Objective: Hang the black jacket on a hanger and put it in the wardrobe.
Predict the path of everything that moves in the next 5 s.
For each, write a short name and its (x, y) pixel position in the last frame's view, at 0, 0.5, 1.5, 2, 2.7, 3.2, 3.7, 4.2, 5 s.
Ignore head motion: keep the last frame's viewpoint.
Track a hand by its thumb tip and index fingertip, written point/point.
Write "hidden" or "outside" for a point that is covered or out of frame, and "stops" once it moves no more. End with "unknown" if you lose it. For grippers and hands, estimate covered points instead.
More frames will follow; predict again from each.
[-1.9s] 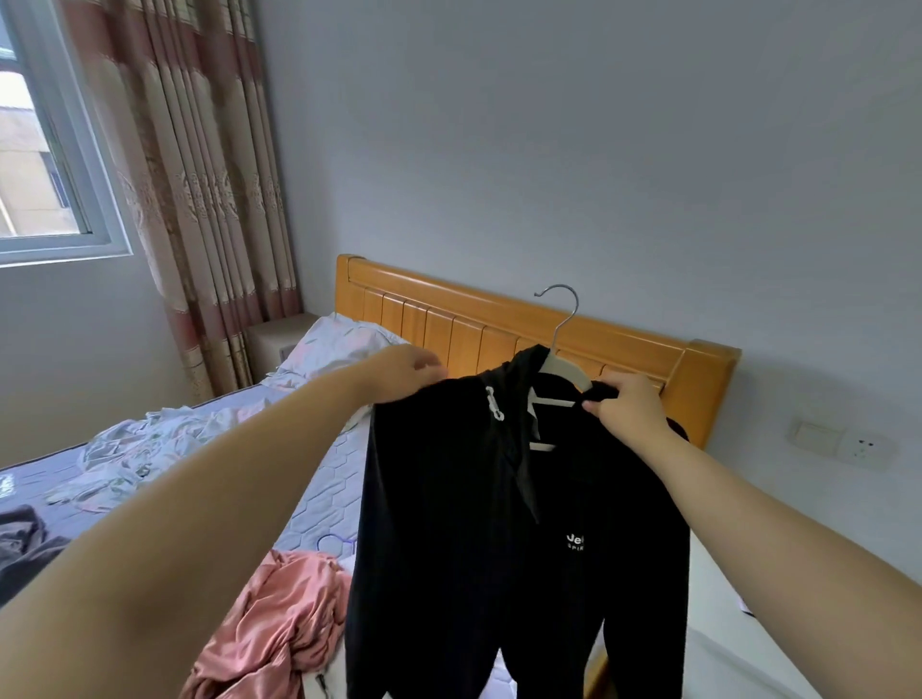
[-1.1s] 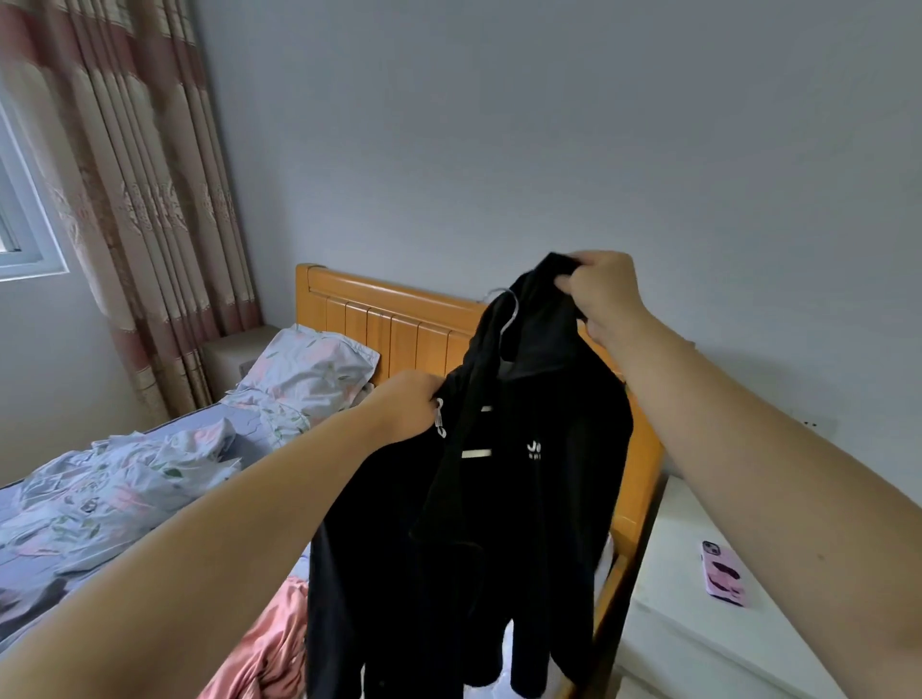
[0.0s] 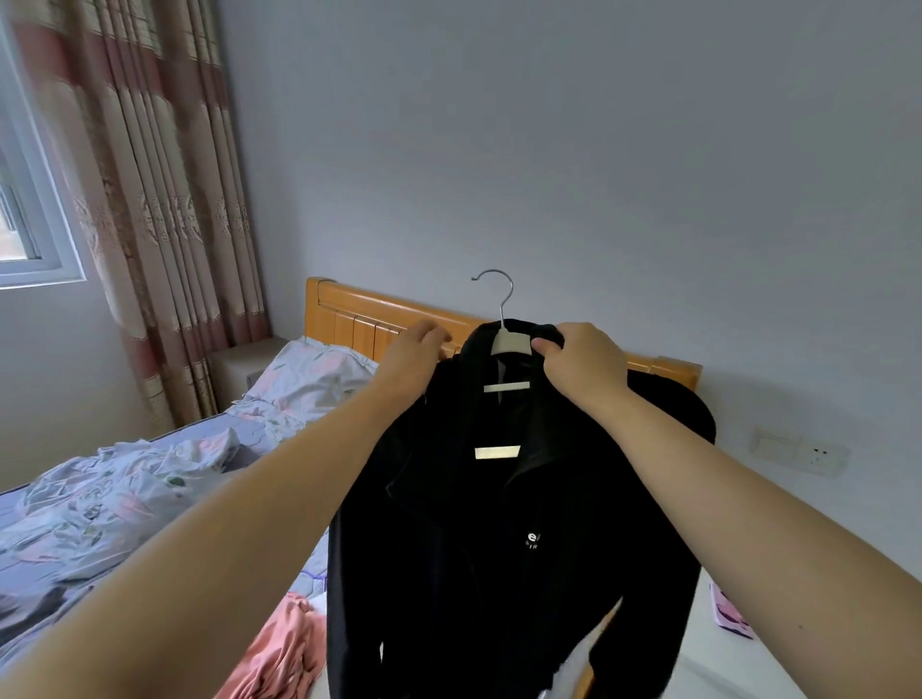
black jacket: (497, 519) (514, 528) (480, 518) (478, 538) (512, 494) (493, 474) (501, 503) (587, 518) outside
cream hanger with metal hook: (509, 346) (504, 350) (501, 355) (510, 359) (553, 291) (509, 272) (541, 329) (618, 346) outside
left hand: (442, 334)/(456, 345) (423, 347)/(423, 360) (443, 377)/(429, 370) (449, 369)/(444, 349) (469, 307)/(451, 311) (437, 316)/(426, 321) (465, 351)/(457, 352) (542, 359)/(527, 360) outside/(891, 551)
right hand: (536, 335)/(548, 350) (549, 340)/(555, 341) (594, 373)/(607, 396) (552, 389)/(543, 377) (587, 335)/(613, 288) (592, 425)/(580, 432) (600, 375)/(610, 336) (689, 390)/(682, 377) outside

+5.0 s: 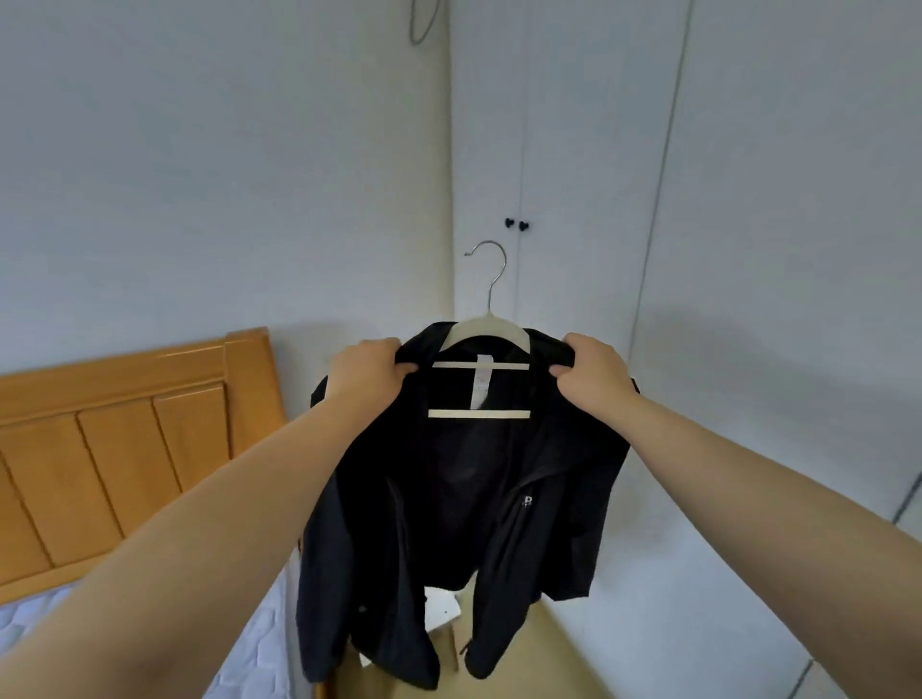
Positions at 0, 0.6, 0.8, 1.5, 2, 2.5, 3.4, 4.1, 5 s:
black jacket: (461, 490) outside outside (822, 553) (773, 479) (725, 492) (835, 673) outside outside
cream hanger with metal hook: (486, 331) outside outside (888, 379) (852, 342) (811, 371) outside outside hidden
left hand: (411, 355)/(391, 358) (792, 453)/(768, 460) (904, 465)/(880, 477) (845, 393)/(848, 392) (816, 345)/(828, 340) (774, 374)/(792, 372) outside outside unknown
right hand: (555, 366)/(559, 364) outside outside outside outside outside outside unknown

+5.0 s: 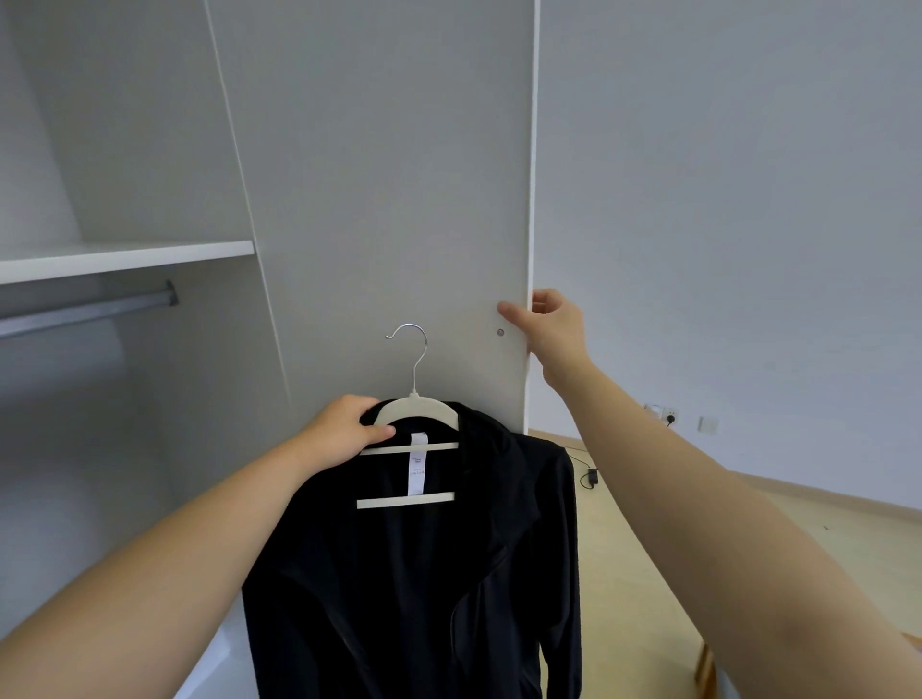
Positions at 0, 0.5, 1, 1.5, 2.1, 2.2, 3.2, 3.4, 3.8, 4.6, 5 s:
black jacket: (425, 569) (407, 601) (272, 676) (223, 518) (182, 441) (174, 442) (194, 439) (196, 441) (187, 441) (202, 443) (165, 470)
cream hanger with metal hook: (415, 411) (386, 421) (262, 428) (189, 386) (145, 346) (148, 340) (180, 344) (182, 344) (176, 344) stops
white wardrobe door: (396, 274) (402, 269) (285, 307) stops
left hand: (391, 430)/(397, 425) (357, 447)/(365, 437) (220, 458)/(222, 454) (157, 400)/(157, 392) (32, 369)/(6, 314) (25, 356)/(6, 309) outside/(9, 351) outside/(5, 349) (2, 355)/(8, 353) (85, 382)/(66, 340) (137, 420)/(113, 377)
right hand: (500, 307)/(517, 304) (503, 338)/(527, 307) (330, 438)/(350, 425) (247, 395)/(257, 395) (181, 359)/(196, 362) (178, 355)/(194, 358) (210, 350)/(219, 349) (210, 355)/(221, 347) (186, 367)/(209, 351) (168, 385)/(177, 354) (194, 416)/(199, 381)

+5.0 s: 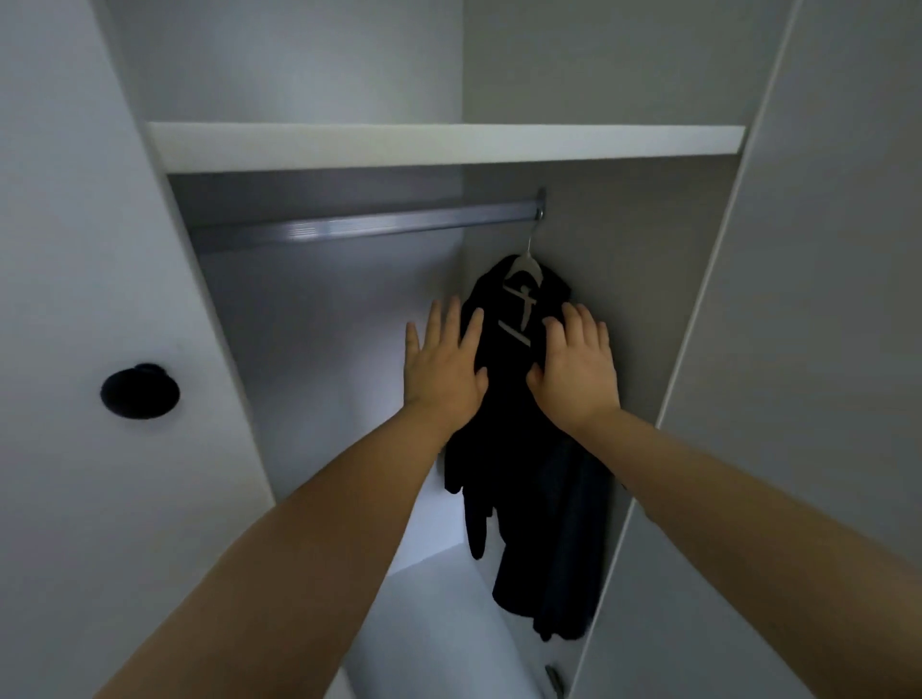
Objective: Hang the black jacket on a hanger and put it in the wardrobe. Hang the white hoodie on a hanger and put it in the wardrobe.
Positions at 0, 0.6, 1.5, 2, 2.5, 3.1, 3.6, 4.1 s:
left hand: (484, 362)/(475, 302) (712, 674)/(761, 583) unknown
right hand: (538, 374)/(552, 330) outside unknown

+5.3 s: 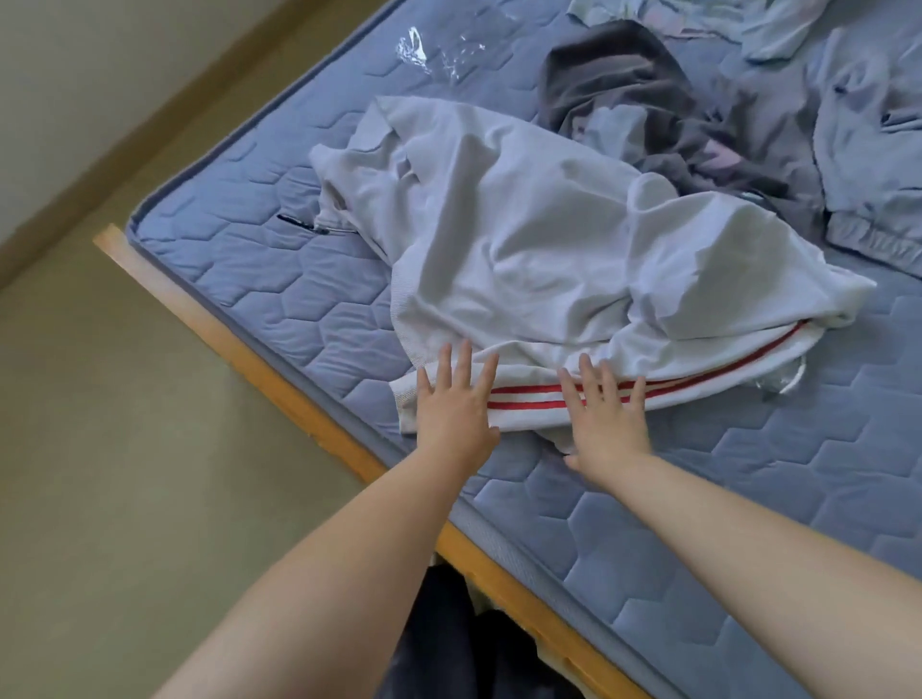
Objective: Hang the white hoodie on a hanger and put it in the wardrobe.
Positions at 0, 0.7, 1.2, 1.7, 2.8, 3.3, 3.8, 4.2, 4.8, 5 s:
white hoodie with red stripes: (569, 274) (560, 266) (550, 352) (553, 324) (545, 326) (611, 411) hidden hidden hidden hidden
left hand: (499, 418)/(492, 343) (480, 377)/(492, 330) (490, 488)/(482, 476) (526, 382)/(513, 313) (547, 439)/(542, 346) (670, 534)/(659, 260) unknown
right hand: (554, 449)/(565, 360) (572, 383)/(563, 346) (571, 536)/(571, 526) (568, 418)/(600, 352) (594, 396)/(600, 380) (731, 435)/(742, 409) unknown

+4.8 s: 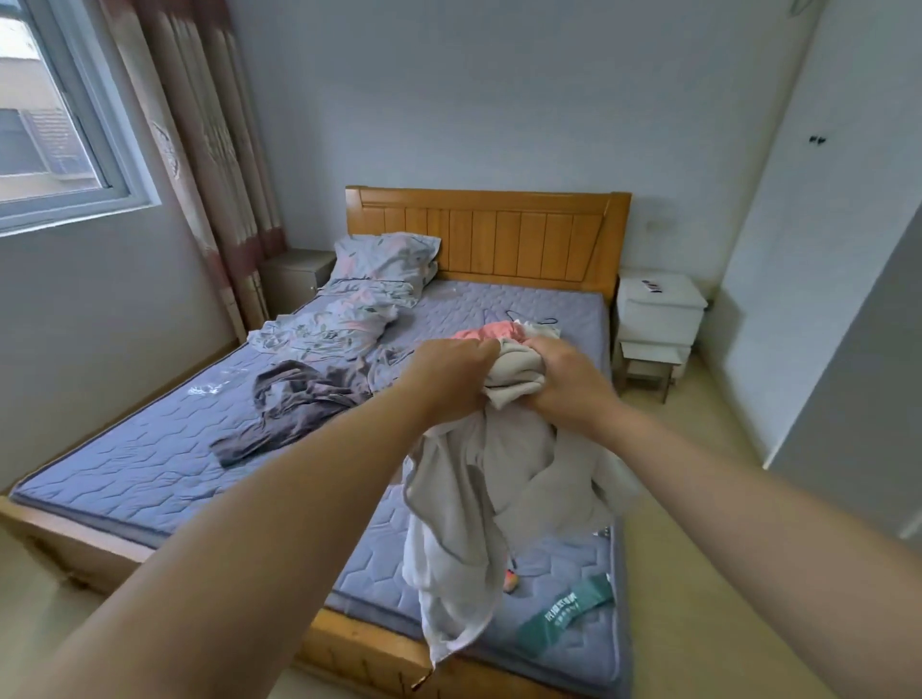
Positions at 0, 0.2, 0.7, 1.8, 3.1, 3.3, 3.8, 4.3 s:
white hoodie with red stripes: (497, 476) (585, 460) (690, 341) (671, 267) (547, 358) (544, 372) stops
left hand: (499, 381)/(486, 356) (572, 362)/(561, 335) (703, 255)/(702, 235) (663, 228)/(657, 221) (565, 360)/(552, 360) (560, 377)/(545, 366) (562, 371)/(562, 374) (555, 379)/(549, 378)
right hand: (502, 382)/(513, 368) (582, 359)/(579, 334) (736, 253)/(727, 236) (672, 223)/(670, 219) (572, 341)/(569, 345) (579, 367)/(575, 371) (570, 375)/(563, 374) (571, 355)/(563, 350)

